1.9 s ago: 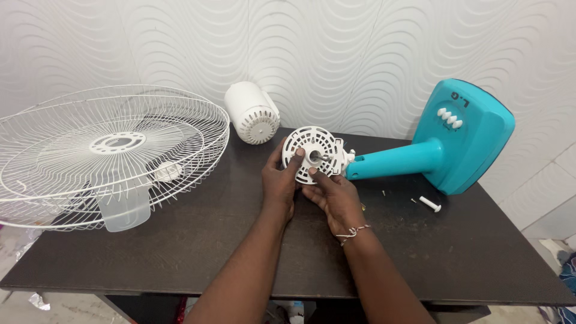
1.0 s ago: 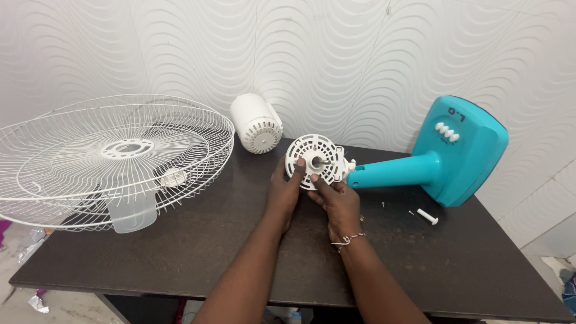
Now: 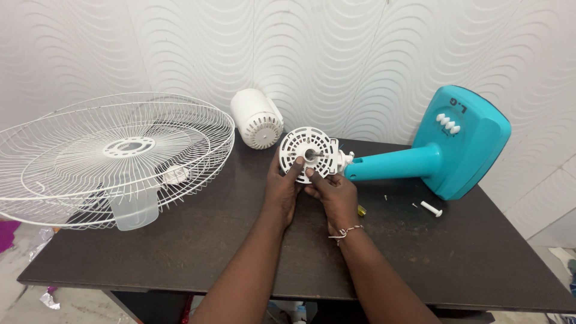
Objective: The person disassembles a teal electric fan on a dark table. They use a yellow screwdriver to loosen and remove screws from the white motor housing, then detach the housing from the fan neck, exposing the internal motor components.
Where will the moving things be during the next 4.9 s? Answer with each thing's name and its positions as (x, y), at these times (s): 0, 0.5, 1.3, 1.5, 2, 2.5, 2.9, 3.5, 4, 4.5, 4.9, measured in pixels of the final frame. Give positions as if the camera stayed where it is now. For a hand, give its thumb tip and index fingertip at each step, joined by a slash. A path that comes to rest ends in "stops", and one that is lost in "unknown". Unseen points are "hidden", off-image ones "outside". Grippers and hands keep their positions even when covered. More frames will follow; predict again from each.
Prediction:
yellow screwdriver: (361, 210) (361, 210) (347, 195) (361, 191) (354, 171) (350, 165) (353, 172) (336, 167) (334, 162) (321, 162) (328, 159)
right hand: (310, 172)/(312, 172) (317, 183)/(314, 182) (353, 203)/(361, 201) (353, 197)/(366, 197) (330, 168)/(330, 177) (341, 173)/(349, 171) (357, 179)/(369, 171) (339, 171)/(349, 151) (336, 164)/(347, 144) (316, 165)/(322, 148) (320, 162)/(325, 139)

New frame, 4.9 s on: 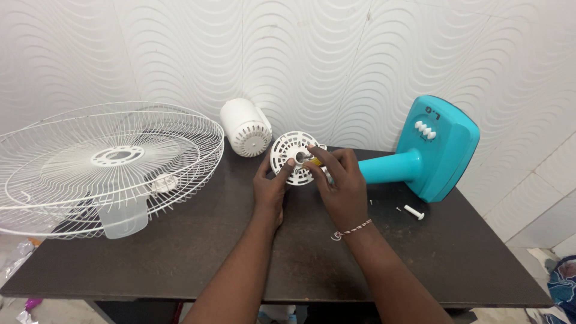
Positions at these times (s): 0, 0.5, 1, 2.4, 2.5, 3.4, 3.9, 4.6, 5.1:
yellow screwdriver: (314, 162) (311, 161) (308, 165) (310, 163) (303, 166) (311, 165) (313, 166) (310, 175) (307, 182)
right hand: (307, 165)/(311, 143) (310, 161)/(314, 139) (304, 167)/(303, 141) (302, 166)/(300, 141) (295, 171)/(296, 149) (304, 169)/(308, 154) (309, 169)/(311, 156) (315, 180)/(314, 167) (302, 182)/(308, 181)

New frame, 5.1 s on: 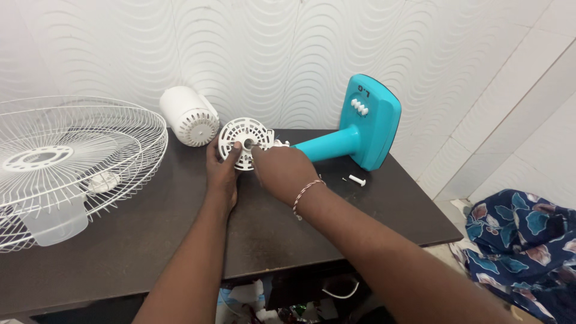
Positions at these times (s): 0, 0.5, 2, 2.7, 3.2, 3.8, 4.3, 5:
yellow screwdriver: (262, 163) (261, 171) (265, 173) (256, 172) (260, 172) (264, 172) (267, 173) (270, 174)
left hand: (239, 145)/(224, 134) (240, 142)/(225, 135) (242, 141)/(237, 140) (243, 143)/(238, 139) (244, 142)/(238, 140) (245, 144)/(237, 141) (245, 145)/(236, 143) (249, 146)/(231, 142)
right hand: (257, 163)/(263, 162) (252, 170)/(269, 169) (265, 167)/(263, 177) (258, 171)/(267, 179) (265, 172)/(271, 169) (260, 175)/(267, 182) (266, 177)/(268, 178) (269, 171)/(266, 183)

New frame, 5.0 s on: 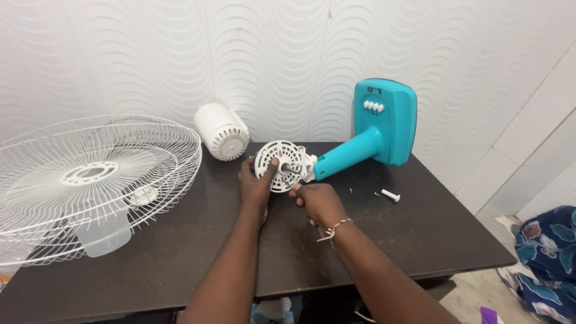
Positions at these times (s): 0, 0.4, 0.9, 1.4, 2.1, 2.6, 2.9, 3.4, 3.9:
yellow screwdriver: (296, 188) (293, 185) (297, 186) (299, 197) (324, 177) (303, 164) (303, 165) (296, 163) (296, 162)
right hand: (295, 186)/(292, 198) (295, 188)/(301, 188) (296, 184)/(299, 199) (302, 190)/(291, 197) (316, 177)/(322, 169) (299, 165)/(298, 159) (298, 165)/(298, 160) (302, 166)/(305, 169) (301, 154)/(307, 174)

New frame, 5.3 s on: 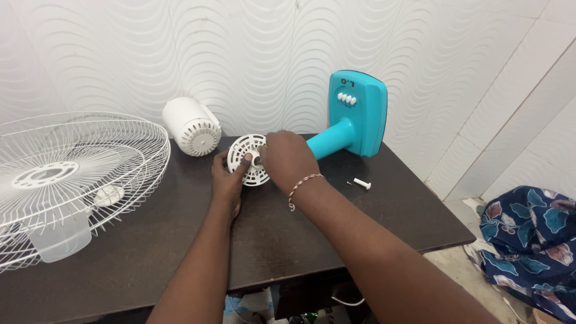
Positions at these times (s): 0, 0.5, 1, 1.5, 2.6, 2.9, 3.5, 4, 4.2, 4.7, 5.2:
yellow screwdriver: (262, 150) (267, 153) (263, 147) (271, 149) (311, 192) stops
left hand: (250, 155)/(232, 150) (250, 157)/(234, 151) (251, 157)/(233, 151) (250, 157)/(233, 151) (249, 156)/(232, 151) (249, 156)/(232, 151) (247, 154)/(234, 150) (248, 151)/(235, 145) (247, 152)/(236, 146) (245, 148)/(240, 143) (242, 143)/(246, 143)
right hand: (260, 148)/(272, 151) (268, 156)/(277, 149) (268, 144)/(279, 145) (268, 150)/(277, 149) (308, 195)/(317, 190) (297, 203)/(304, 194) (325, 185)/(322, 179) (323, 178)/(322, 176) (319, 151)/(309, 152) (281, 167)/(287, 141) (255, 187)/(270, 134)

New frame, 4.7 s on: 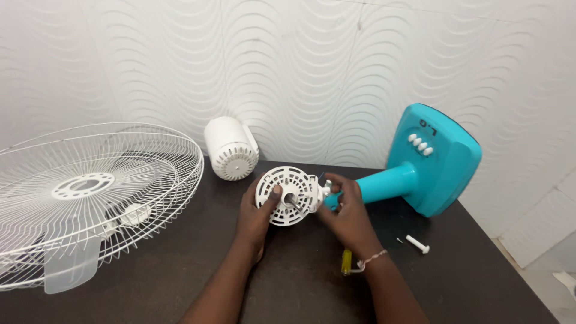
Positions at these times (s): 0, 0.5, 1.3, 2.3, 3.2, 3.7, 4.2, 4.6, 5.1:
teal fan body with white motor head: (371, 187) (370, 186) (373, 194) (370, 192) (369, 198) (369, 204) (369, 199) stops
left hand: (280, 186)/(276, 176) (276, 180)/(282, 178) (255, 172)/(279, 181) (255, 182)/(251, 180) (256, 172)/(284, 173) (257, 173)/(284, 173) (255, 169)/(287, 172) (257, 171)/(286, 175) (255, 171)/(284, 176)
right hand: (319, 208)/(330, 179) (286, 230)/(311, 171) (282, 231)/(309, 172) (281, 230)/(310, 169) (304, 221)/(324, 180) (375, 245)/(364, 237) (260, 247)/(300, 158) (266, 225)/(285, 155) (270, 223)/(279, 157)

